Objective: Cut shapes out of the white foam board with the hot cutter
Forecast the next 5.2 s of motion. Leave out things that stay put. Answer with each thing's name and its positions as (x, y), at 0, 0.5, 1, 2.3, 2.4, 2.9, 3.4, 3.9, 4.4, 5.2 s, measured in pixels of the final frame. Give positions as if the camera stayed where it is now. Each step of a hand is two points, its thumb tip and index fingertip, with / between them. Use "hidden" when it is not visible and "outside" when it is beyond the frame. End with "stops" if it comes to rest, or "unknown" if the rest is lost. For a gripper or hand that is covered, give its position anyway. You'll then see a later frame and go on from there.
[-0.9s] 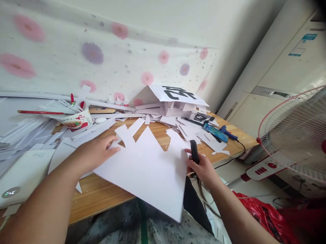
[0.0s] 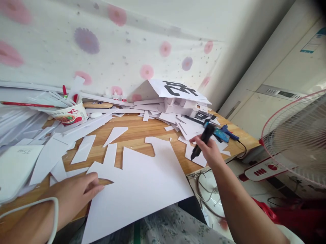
large white foam board sheet: (140, 188) (145, 189) (149, 185) (148, 187) (148, 187) (150, 188) (147, 191) (145, 192) (144, 193) (141, 192)
black handheld cutter: (203, 140) (188, 138) (173, 138) (173, 140) (173, 141) (174, 145) (173, 148) (174, 153) (175, 158) (179, 170)
left hand: (103, 182)/(94, 192) (152, 148)/(154, 145) (152, 148)/(155, 141) (155, 152)/(156, 142) (154, 151)/(156, 141) (155, 149)/(156, 140) stops
right hand: (195, 137)/(192, 141) (176, 134)/(179, 134) (164, 138)/(163, 134) (165, 142)/(163, 137) (165, 142)/(164, 137) (165, 145)/(164, 140) (165, 147)/(164, 142) (166, 150)/(165, 145) (167, 154)/(166, 149) (170, 164)/(168, 158)

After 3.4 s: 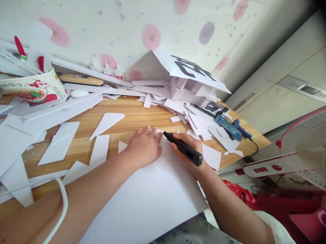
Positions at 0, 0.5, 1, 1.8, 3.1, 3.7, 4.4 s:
large white foam board sheet: (148, 198) (145, 199) (144, 200) (141, 199) (137, 193) (138, 193) (148, 200)
black handheld cutter: (185, 148) (187, 155) (189, 163) (196, 182) outside outside (226, 179)
left hand: (160, 146)/(160, 133) (161, 146)/(162, 136) (161, 147)/(162, 135) (161, 146)/(162, 134) (160, 145)/(162, 133) (160, 146)/(162, 134) (166, 123)/(161, 117)
right hand: (174, 145)/(173, 139) (175, 150)/(175, 144) (177, 156)/(177, 150) (182, 171)/(181, 164) (209, 241)/(207, 230) outside (206, 180)/(202, 174)

